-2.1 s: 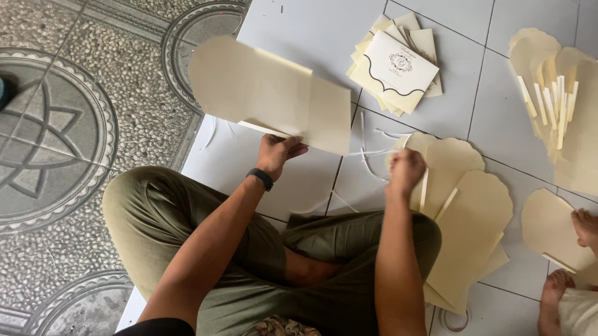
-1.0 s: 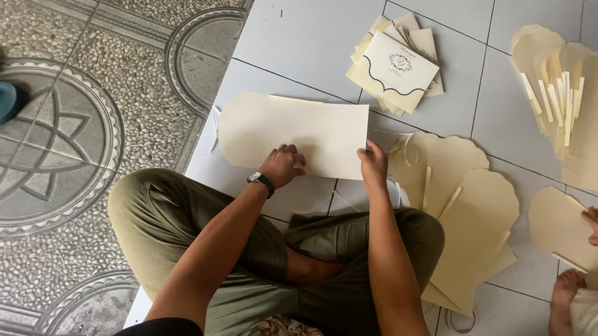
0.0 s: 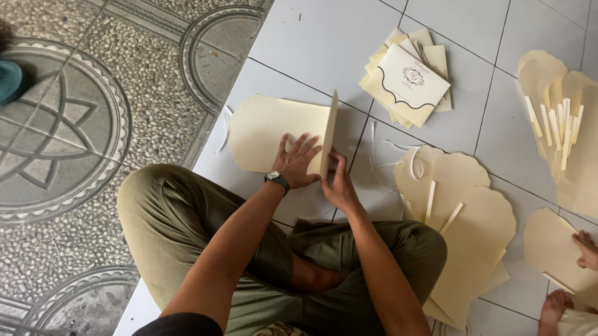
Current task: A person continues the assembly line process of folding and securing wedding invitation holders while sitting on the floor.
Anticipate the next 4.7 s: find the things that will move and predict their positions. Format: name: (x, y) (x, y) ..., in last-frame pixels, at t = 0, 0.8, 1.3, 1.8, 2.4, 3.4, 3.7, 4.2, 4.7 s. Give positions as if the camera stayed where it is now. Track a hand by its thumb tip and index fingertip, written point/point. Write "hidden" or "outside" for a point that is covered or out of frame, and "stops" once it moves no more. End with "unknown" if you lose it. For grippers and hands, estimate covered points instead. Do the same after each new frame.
left hand: (319, 178)/(320, 149) (307, 178)/(309, 144) (312, 181)/(307, 151) (311, 179)/(308, 151) (309, 179)/(305, 153) (289, 178)/(302, 143) (279, 176)/(280, 125) (280, 176)/(300, 175) (285, 184)/(280, 177)
right hand: (320, 180)/(329, 155) (324, 176)/(321, 151) (331, 152)/(331, 117) (323, 157)/(331, 120) (320, 173)/(324, 141) (317, 176)/(323, 142) (317, 177)/(322, 143) (318, 176)/(323, 142) (312, 189)/(321, 156)

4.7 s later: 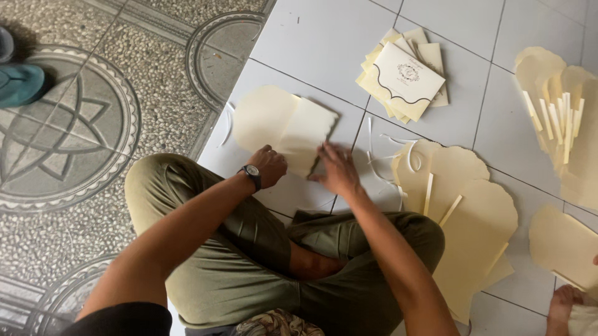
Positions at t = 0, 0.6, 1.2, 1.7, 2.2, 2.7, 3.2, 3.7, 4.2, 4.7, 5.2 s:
cream invitation holder: (284, 128) (289, 124) (301, 131) stops
left hand: (285, 175)/(280, 169) (274, 169)/(289, 147) (274, 164)/(289, 145) (274, 171)/(288, 146) (274, 175)/(288, 146) (276, 174)/(289, 147) (301, 176)/(290, 148) (314, 180)/(297, 137) stops
right hand: (310, 178)/(319, 146) (329, 159)/(335, 149) (314, 176)/(319, 171) (312, 175)/(315, 173) (309, 185)/(310, 173) (306, 182)/(312, 176) (314, 176)/(333, 157) (319, 167)/(337, 145) (327, 168)/(336, 147) (319, 178)/(326, 167) (314, 183)/(327, 169)

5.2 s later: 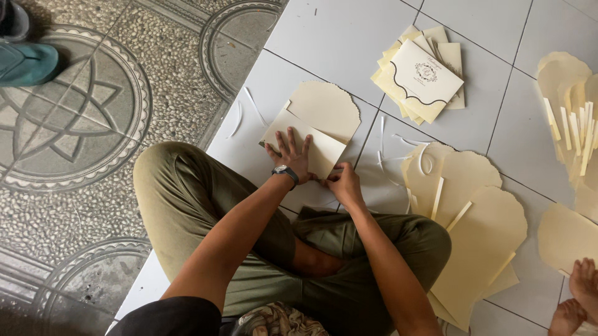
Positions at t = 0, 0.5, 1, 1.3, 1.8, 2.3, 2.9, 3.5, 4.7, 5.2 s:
cream invitation holder: (313, 130) (313, 130) (312, 130) (312, 130) (313, 131) (317, 130) (347, 140) (343, 152) (329, 134) (318, 137)
left hand: (320, 179)/(307, 136) (320, 181)/(308, 137) (323, 186)/(307, 138) (322, 185)/(329, 142) (326, 191)/(331, 153) (327, 173)/(323, 174) (331, 159)/(333, 155) (329, 163)/(330, 161) (330, 169)/(337, 163) (328, 155)/(327, 162)
right hand: (321, 182)/(334, 169) (328, 175)/(345, 159) (336, 163)/(345, 148) (337, 156)/(345, 143) (339, 154)/(342, 146) (344, 156)/(346, 148) (335, 157)/(342, 152) (339, 169)/(341, 165) (333, 164)/(335, 164) (327, 163)/(328, 157)

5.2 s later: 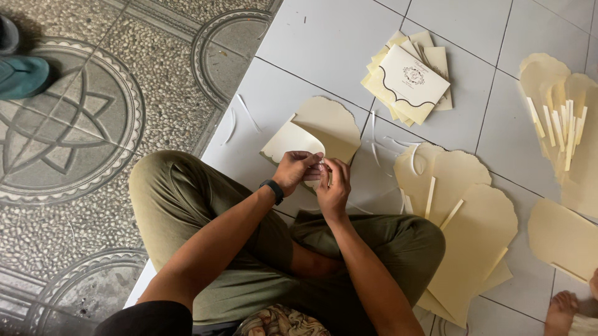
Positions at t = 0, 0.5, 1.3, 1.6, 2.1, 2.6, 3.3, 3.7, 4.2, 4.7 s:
cream invitation holder: (313, 140) (309, 143) (280, 143) (280, 143) (283, 139) stops
white tape backing strip: hidden (319, 171) (373, 153) hidden hidden hidden hidden hidden hidden hidden
left hand: (323, 157)/(323, 164) (324, 159)/(322, 165) (300, 145)/(300, 151) (300, 146)/(301, 151) (282, 167)/(277, 162) (284, 176)/(290, 156) (287, 172)/(293, 155) (288, 174)/(302, 153) stops
right hand: (323, 165)/(324, 159) (321, 168)/(321, 167) (371, 160)/(371, 160) (325, 169)/(333, 162) (324, 170)/(329, 169) (322, 172)/(330, 167) (319, 146)/(323, 146) (318, 143)/(325, 143) (318, 140)/(323, 143) (318, 143)/(333, 143)

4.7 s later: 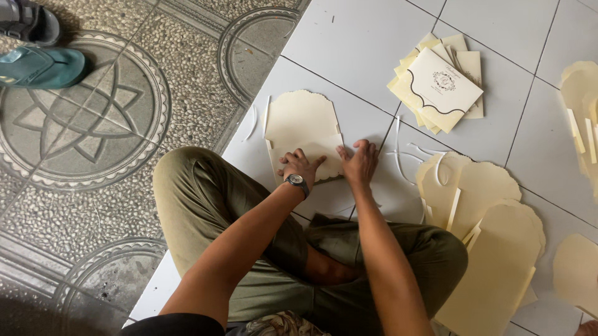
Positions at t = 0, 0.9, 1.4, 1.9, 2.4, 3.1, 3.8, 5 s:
cream invitation holder: (304, 135) (308, 137) (309, 140) (367, 142) (340, 152) (344, 180) (345, 162) (373, 146)
left hand: (307, 174)/(323, 155) (312, 186)/(319, 144) (325, 192)/(317, 156) (347, 165)/(345, 165) (346, 142)/(340, 138) (348, 172)/(345, 159) (348, 148)/(343, 145) (351, 168)/(368, 152)
right hand: (340, 145)/(356, 146) (344, 185)/(344, 145) (335, 186)/(351, 162) (392, 159)/(385, 147) (363, 166)/(366, 157) (381, 158)/(381, 153) (376, 159)/(372, 169) (374, 170)/(375, 163)

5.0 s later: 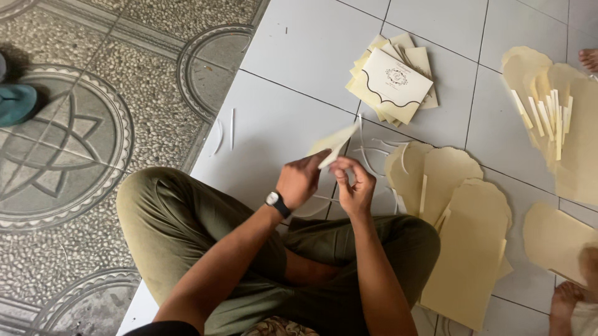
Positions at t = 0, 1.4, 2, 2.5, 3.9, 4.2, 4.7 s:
cream invitation holder: (335, 145) (399, 79) (402, 88) stops
cream invitation holder: (468, 254) (468, 254) (479, 247) (474, 268) (518, 220) (503, 177) (334, 135)
bunch of white paper strips: (316, 203) (316, 203) (316, 203) (316, 203) (316, 203) (322, 208) (248, 181)
left hand: (316, 169)/(329, 151) (306, 204)/(307, 161) (303, 210)/(308, 161) (303, 212)/(306, 162) (360, 187)/(376, 174) (285, 210)/(308, 207) (264, 158)/(253, 156)
right hand: (336, 167)/(336, 160) (412, 107)/(425, 101) (456, 186)/(475, 181) (503, 276)/(518, 281) (544, 258)/(561, 252) (514, 220)/(533, 209) (362, 142)/(369, 138)

